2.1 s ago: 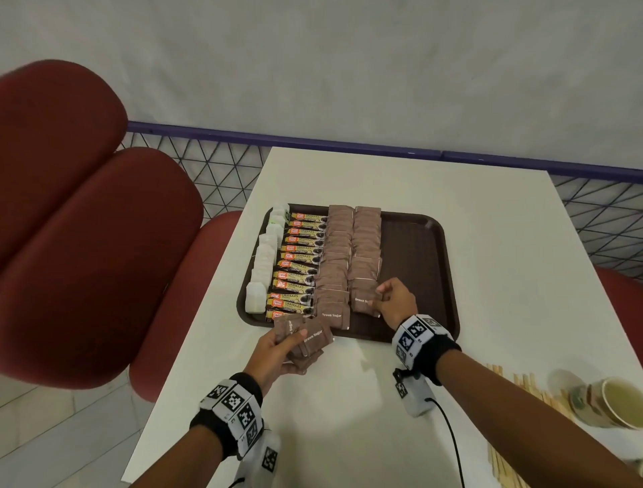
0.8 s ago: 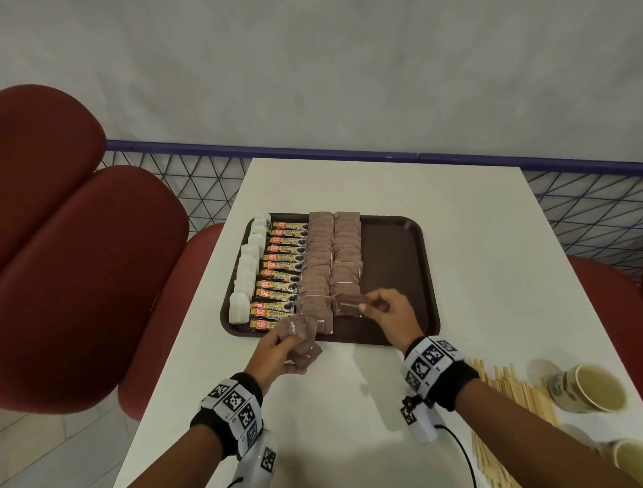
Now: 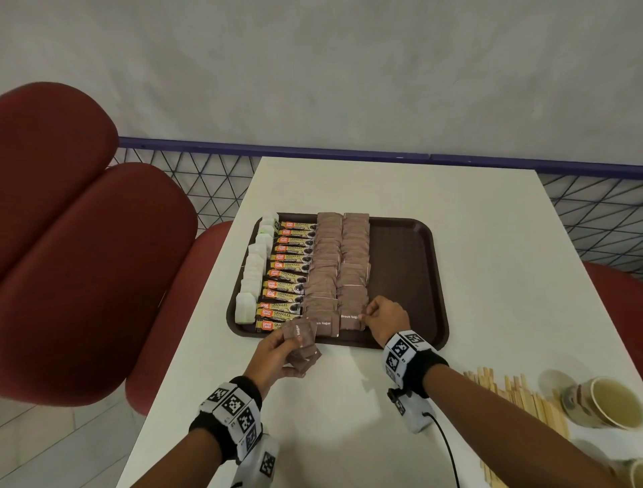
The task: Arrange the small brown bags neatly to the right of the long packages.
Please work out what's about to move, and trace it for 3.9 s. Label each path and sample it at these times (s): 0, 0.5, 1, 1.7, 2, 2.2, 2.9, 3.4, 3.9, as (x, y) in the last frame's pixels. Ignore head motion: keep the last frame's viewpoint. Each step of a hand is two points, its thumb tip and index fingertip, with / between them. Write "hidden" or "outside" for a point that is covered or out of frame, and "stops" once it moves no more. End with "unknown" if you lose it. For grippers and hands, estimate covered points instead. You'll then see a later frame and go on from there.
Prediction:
handful of brown sugar packets: (300, 344) (306, 343) (313, 343) (313, 347) (293, 330) (291, 330) (298, 335) (304, 340) (288, 340)
brown sugar packet: hidden hidden hidden (336, 318) (368, 302) (356, 320) stops
brown sugar packet: hidden hidden hidden hidden (299, 316) (297, 317) (305, 322) (317, 320) (356, 302)
left hand: (301, 339)/(307, 327) (307, 335)/(311, 331) (317, 339)/(316, 336) (311, 326)/(319, 332) (286, 323)/(288, 330) (282, 324)/(284, 331) (289, 328)/(294, 331) (300, 325)/(306, 325) (286, 337)/(285, 313)
right hand: (359, 315)/(369, 317) (362, 307)/(372, 306) (321, 327)/(307, 312) (338, 320)/(341, 312) (368, 305)/(373, 301) (364, 324)/(369, 320) (361, 311)/(370, 296) (315, 326)/(320, 329) (358, 303)/(359, 297)

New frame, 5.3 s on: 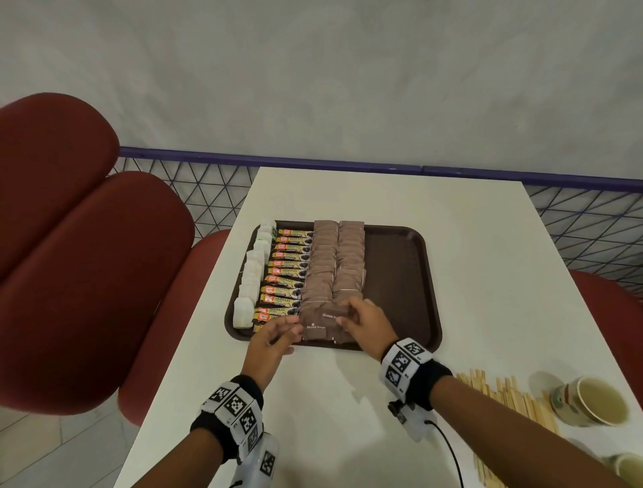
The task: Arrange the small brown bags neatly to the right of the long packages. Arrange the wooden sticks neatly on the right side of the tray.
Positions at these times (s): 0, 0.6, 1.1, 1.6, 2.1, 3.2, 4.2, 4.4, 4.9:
bundle of wooden stir sticks: (514, 415) (514, 415) (514, 415) (540, 430) (536, 427) (498, 415) (429, 253) (389, 266) (398, 266)
handful of brown sugar packets: (333, 316) (345, 326) stops
left hand: (298, 330)/(300, 319) (292, 332)/(297, 324) (309, 332)/(317, 326) (401, 390)/(413, 377) (419, 394)/(428, 369) (407, 388)/(419, 366) (324, 272)/(351, 284) (323, 276)/(352, 279) (329, 282)/(360, 286)
right hand: (339, 317)/(339, 308) (356, 324)/(349, 312) (355, 321)/(356, 302) (462, 405)/(530, 392) (467, 425)/(539, 410) (453, 403)/(455, 382) (350, 262)/(356, 247) (336, 272)/(341, 260) (336, 271)/(342, 260)

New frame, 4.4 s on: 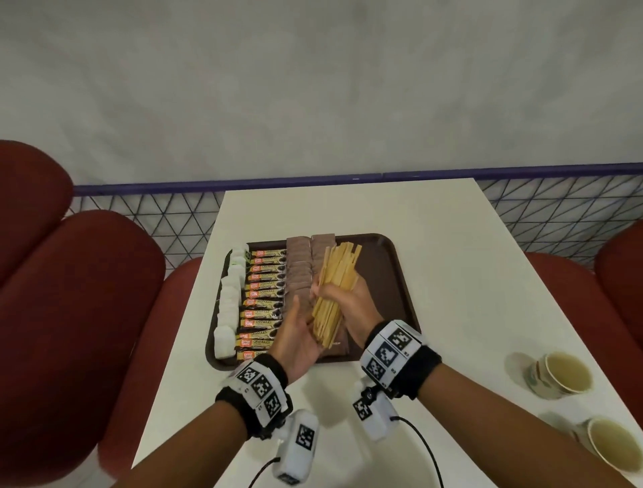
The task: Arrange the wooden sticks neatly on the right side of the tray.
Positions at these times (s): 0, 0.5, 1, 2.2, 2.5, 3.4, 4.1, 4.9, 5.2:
bundle of wooden stir sticks: (335, 293) (334, 294) (332, 302) (366, 285) (359, 267) (349, 268) (370, 288) (390, 283) (387, 282)
left hand: (299, 294)/(328, 293) (306, 298)/(337, 298) (313, 307)/(338, 301) (306, 280)/(309, 269) (324, 343)/(338, 337) (311, 272)/(341, 268) (346, 282)/(362, 294) (399, 298)/(400, 293) (400, 291)/(376, 295)
right hand: (310, 289)/(313, 277) (310, 288)/(314, 277) (305, 305)/(309, 289) (341, 283)/(344, 278) (334, 264)/(338, 258) (325, 261)/(328, 259) (347, 272)/(350, 275) (365, 276)/(367, 286) (374, 268)/(388, 274)

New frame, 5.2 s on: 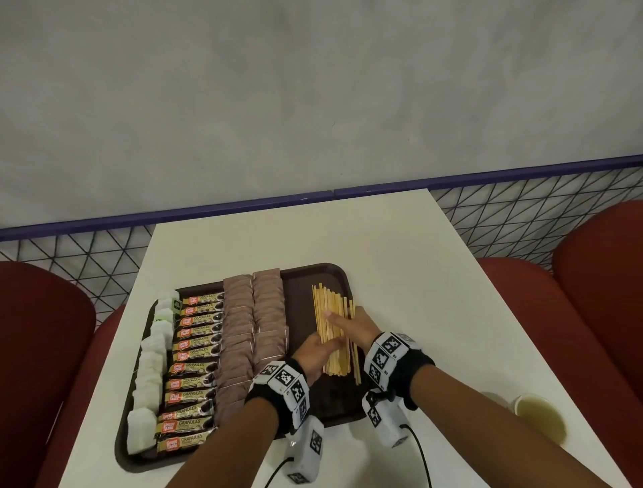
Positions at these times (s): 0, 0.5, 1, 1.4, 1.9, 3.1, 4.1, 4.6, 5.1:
bundle of wooden stir sticks: (335, 330) (331, 332) (325, 336) (322, 335) (322, 338) (325, 342) (322, 344) (321, 345) (327, 346)
left hand: (353, 336)/(331, 334) (339, 342)/(333, 344) (329, 344)/(323, 347) (316, 346)/(315, 353) (300, 362)/(307, 372) (287, 310)/(301, 291) (309, 307)/(322, 288) (311, 305)/(325, 284) (318, 303)/(334, 289)
right hand: (322, 310)/(341, 310) (338, 318)/(333, 317) (340, 327)/(329, 311) (327, 338)/(314, 326) (315, 345)/(304, 328) (325, 381)/(310, 364) (337, 366)/(326, 342) (333, 403)/(324, 366) (342, 409)/(335, 412)

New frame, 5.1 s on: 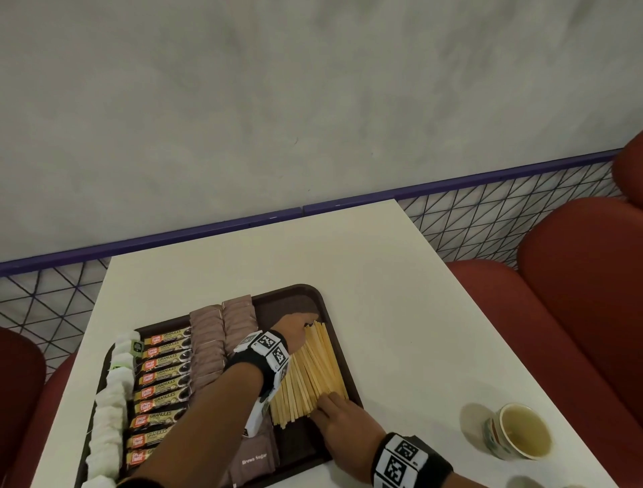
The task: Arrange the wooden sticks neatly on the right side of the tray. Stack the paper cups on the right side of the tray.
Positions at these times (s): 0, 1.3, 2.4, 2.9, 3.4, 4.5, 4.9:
dark brown serving tray: (221, 392) (221, 392) (221, 392) (221, 392) (221, 392) (203, 319) (205, 306)
bundle of wooden stir sticks: (306, 373) (304, 371) (307, 370) (304, 368) (266, 295) stops
left hand: (294, 328)/(310, 311) (268, 325)/(285, 318) (285, 332)/(302, 314) (278, 320)/(288, 298) (42, 462)/(57, 433) (76, 416)/(94, 390) (79, 396)/(87, 372)
right hand: (327, 444)/(320, 447) (295, 456)/(288, 465) (310, 438)/(295, 411) (322, 414)/(307, 410) (354, 377)/(354, 367) (313, 347)/(319, 325) (310, 331)/(312, 311)

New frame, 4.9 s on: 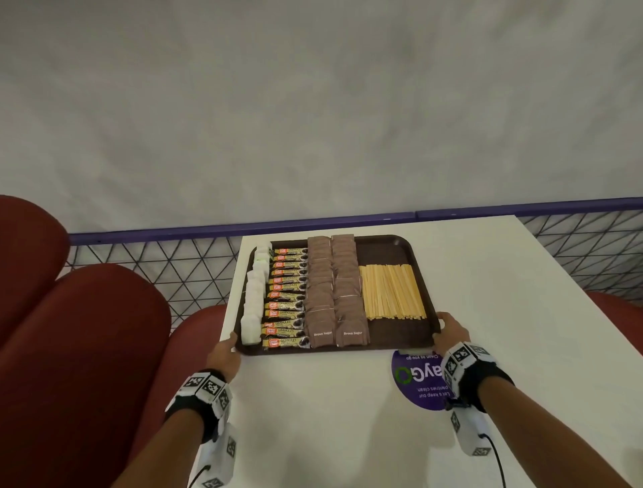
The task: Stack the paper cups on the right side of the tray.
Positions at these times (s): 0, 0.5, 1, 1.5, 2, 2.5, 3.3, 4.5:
printed paper cup: outside outside outside outside (625, 414) (462, 301) (453, 303) (450, 291)
printed paper cup: outside outside outside outside outside (524, 305) (443, 270) (429, 259)
left hand: (231, 353)/(232, 334) (214, 341)/(201, 323) (481, 427)/(464, 368) outside outside/(606, 385) (477, 315)/(452, 289) (469, 320)/(445, 290) (462, 301)/(437, 280)
right hand: (439, 335)/(437, 316) (437, 325)/(439, 311) (605, 443)/(599, 375) outside outside (521, 306)/(528, 288) (433, 267)/(441, 239) (436, 262)/(438, 241)

